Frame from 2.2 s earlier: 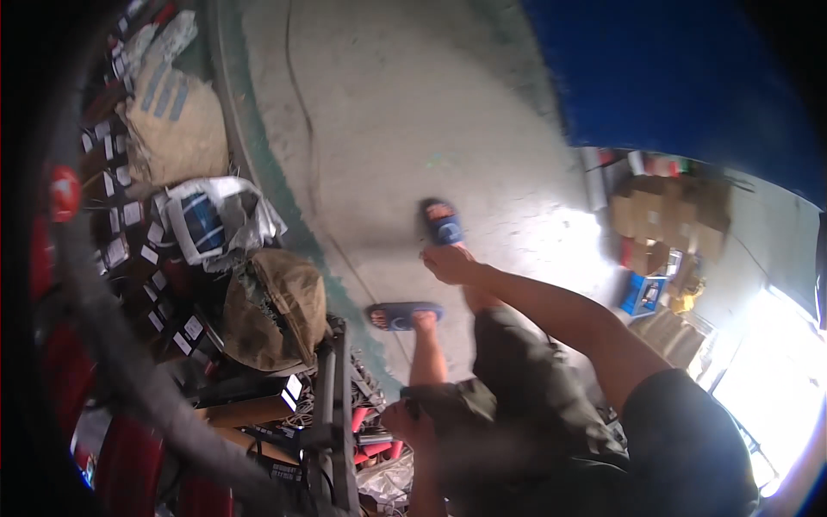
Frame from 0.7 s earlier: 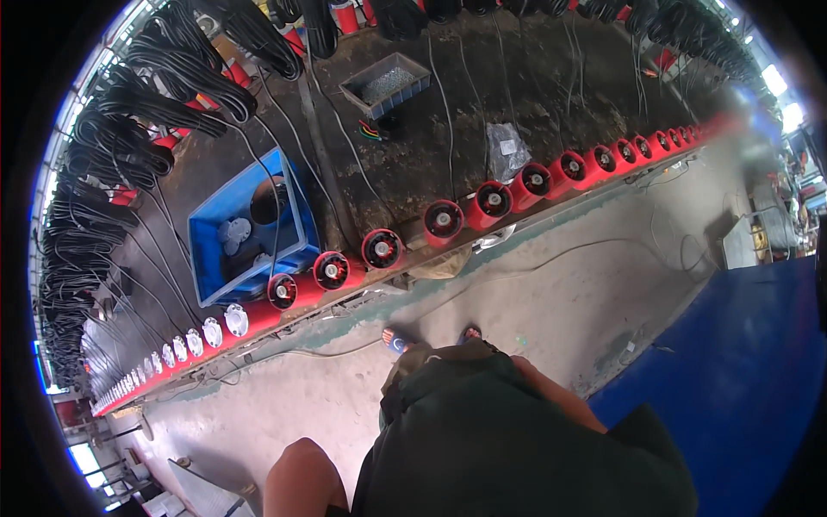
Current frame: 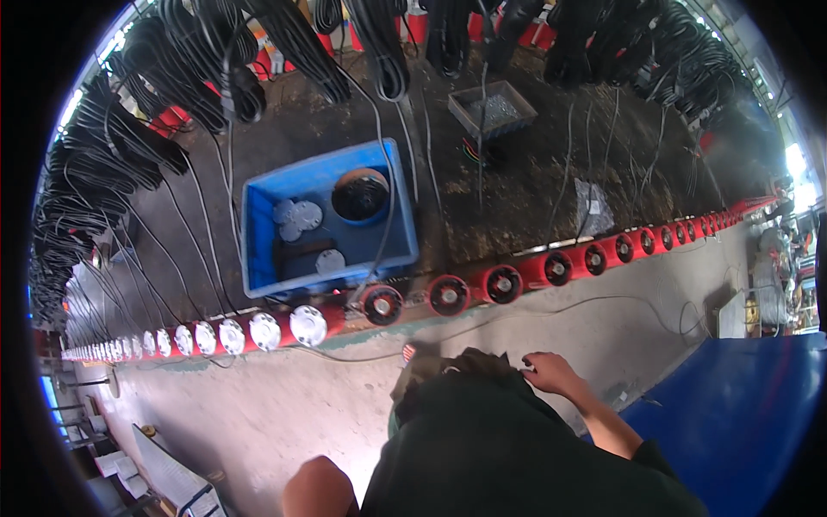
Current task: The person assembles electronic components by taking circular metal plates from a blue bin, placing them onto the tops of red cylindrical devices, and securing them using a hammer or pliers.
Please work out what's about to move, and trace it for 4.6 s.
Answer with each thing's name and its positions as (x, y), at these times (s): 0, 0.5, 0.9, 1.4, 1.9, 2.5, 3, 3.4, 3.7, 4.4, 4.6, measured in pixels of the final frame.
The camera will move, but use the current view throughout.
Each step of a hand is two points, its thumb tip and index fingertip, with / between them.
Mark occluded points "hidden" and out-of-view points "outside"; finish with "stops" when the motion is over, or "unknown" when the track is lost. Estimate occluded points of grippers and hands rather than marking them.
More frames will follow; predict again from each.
round silver metal plate: (304, 215) (304, 215) (306, 219) (288, 251) (409, 286) (395, 288) (312, 296) (265, 259) (267, 307) (351, 376) (356, 376)
green-handled pliers: hidden hidden hidden (297, 321) (414, 347) (410, 336) (344, 342) (295, 292) (295, 346) (374, 405) (377, 406)
left hand: (351, 480)/(330, 455) (318, 229)/(307, 204) (321, 236)/(309, 209) (297, 286)/(322, 241) (421, 320)/(382, 270) (415, 319)/(367, 284) (352, 318)/(320, 286) (301, 270)/(288, 247) (295, 321)/(298, 291) (360, 383)/(355, 359) (363, 381)/(359, 357)
right hand: (520, 372)/(524, 362) (373, 201)/(374, 201) (364, 192)/(369, 195) (341, 241)/(337, 239) (391, 267)/(383, 261) (421, 287)/(423, 270) (370, 216)/(372, 206) (354, 208)/(351, 201) (348, 199)/(350, 195) (398, 309)/(376, 297) (397, 310)/(377, 298)

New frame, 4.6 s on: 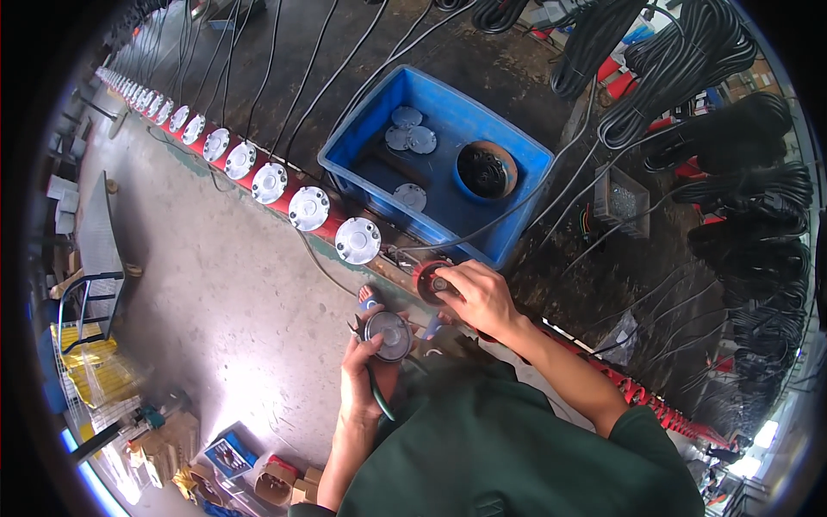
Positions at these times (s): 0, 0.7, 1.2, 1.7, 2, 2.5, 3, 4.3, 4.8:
round silver metal plate: (388, 336) (401, 327) (419, 320) (478, 303) (487, 306) (460, 306) (459, 318) (444, 317) (440, 288)
green-handled pliers: (371, 368) (387, 367) (382, 367) (319, 224) (331, 221) (361, 230) stops
left hand: (375, 336)/(381, 307) (381, 319)/(395, 295) (387, 307)/(416, 302) (379, 221)/(378, 193) (392, 227)/(382, 191) (455, 314)/(459, 269) (457, 333)/(460, 283) (425, 334)/(432, 313) (446, 319)/(422, 253)
right hand: (444, 294)/(442, 273) (424, 354)/(427, 320) (441, 343)/(443, 336) (486, 325)/(500, 316) (494, 329)/(509, 320) (480, 304)/(492, 290) (475, 295)/(484, 290) (465, 335)/(472, 319) (455, 295)/(459, 281)

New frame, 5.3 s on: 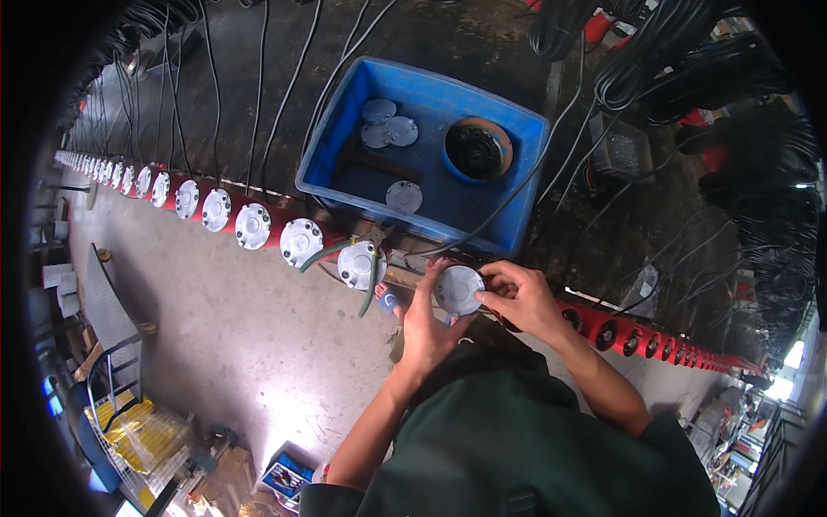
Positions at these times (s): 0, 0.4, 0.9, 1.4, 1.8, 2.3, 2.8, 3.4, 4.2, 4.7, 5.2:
black part with colored wires: (590, 183) (590, 183) (590, 183) (590, 183) (590, 183) (590, 183) (590, 183) (590, 183) (590, 183) (590, 183) (568, 182)
left hand: (473, 315)/(438, 263) (469, 313)/(442, 265) (463, 313)/(450, 272) (464, 313)/(458, 279) (465, 313)/(453, 271) (477, 311)/(439, 265) (485, 316)/(448, 266) (479, 308)/(446, 263) (437, 285)/(405, 276) (585, 151)/(574, 153) (576, 236)/(567, 234)
right hand: (478, 294)/(479, 277) (489, 295)/(486, 272) (483, 297)/(480, 275) (485, 293)/(480, 276) (470, 267)/(472, 257) (463, 250)/(462, 253) (476, 259)/(472, 260) (469, 251)/(462, 256) (595, 265)/(598, 253) (570, 199)/(578, 177) (570, 192)/(568, 200)

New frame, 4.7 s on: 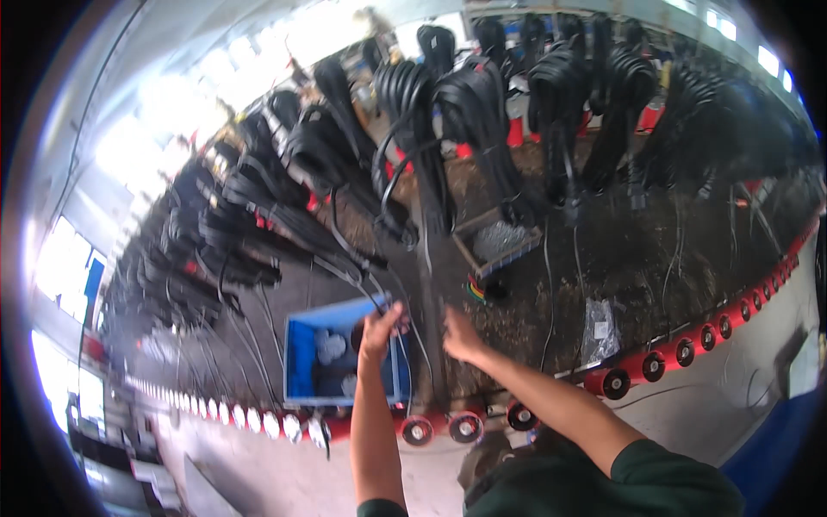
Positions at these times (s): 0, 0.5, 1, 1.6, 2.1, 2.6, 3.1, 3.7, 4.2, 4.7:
round silver metal plate: (350, 385) (350, 385) (350, 385) (350, 385) (408, 375) (468, 361) (472, 384) (475, 399) (444, 408) (421, 482)
blue plastic bin: (344, 354) (344, 354) (324, 364) (469, 334) stops
black part with colored wires: (487, 290) (467, 306) hidden hidden (415, 272) stops
left hand: (399, 304)/(401, 308) (391, 379)/(391, 381) (394, 385)/(395, 385) (384, 373)/(383, 376) (484, 377)/(462, 364) (483, 366)/(463, 344) (480, 404)/(457, 368) (480, 428)/(464, 373) (464, 428)/(421, 398) (405, 504)/(381, 473)
right hand: (447, 329)/(442, 309) (472, 311)/(481, 315) (358, 361)/(374, 370) (534, 320)/(542, 311) (507, 320)/(509, 316) (511, 306)/(512, 307) (507, 303)/(510, 297) (469, 382)/(463, 372) (475, 398)/(476, 388) (492, 313)/(491, 308)

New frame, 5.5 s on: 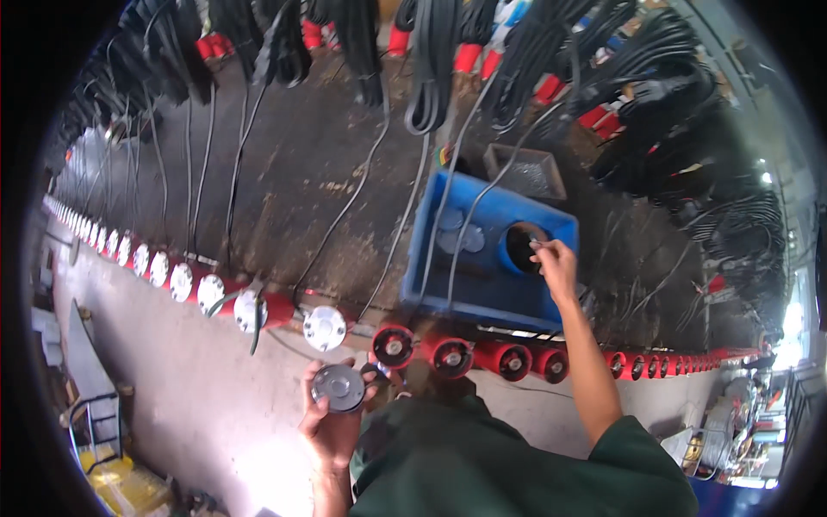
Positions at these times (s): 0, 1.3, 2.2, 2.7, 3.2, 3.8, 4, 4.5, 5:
round silver metal plate: (337, 388) (344, 393) (353, 392) (360, 388) (412, 348) (400, 347) stops
left hand: (324, 401)/(317, 361) (335, 399)/(329, 369) (346, 394)/(341, 366) (347, 392)/(347, 362) (393, 380)/(373, 355) (416, 369)/(374, 323) (415, 369)/(381, 326) (412, 368)/(393, 334) (411, 369)/(397, 338)
right hand: (537, 247)/(535, 250) (407, 349)/(400, 337) (404, 355)/(400, 336) (397, 383)/(391, 351) (426, 348)/(426, 336) (425, 342)/(424, 330) stops

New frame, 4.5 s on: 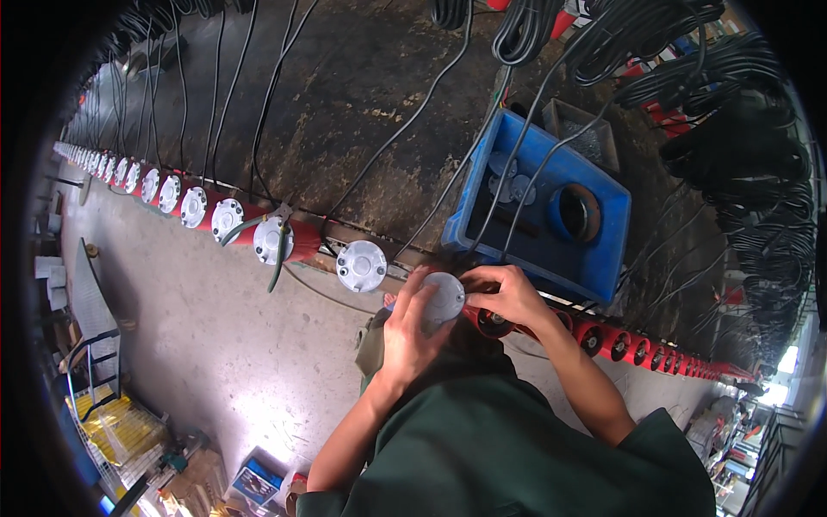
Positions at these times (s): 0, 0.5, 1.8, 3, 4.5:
round silver metal plate: (441, 296) (440, 296) (433, 292) (450, 290) (456, 287)
hammer: (507, 220) (507, 220) (508, 227) (489, 294) (500, 296)
left hand: (448, 323)/(434, 283) (447, 323)/(437, 287) (440, 320)/(437, 290) (469, 304)/(438, 263) (476, 303)/(440, 260)
right hand: (468, 301)/(462, 280) (468, 299)/(461, 281) (508, 232)/(515, 216) (485, 322)/(496, 311) (491, 326)/(500, 310)

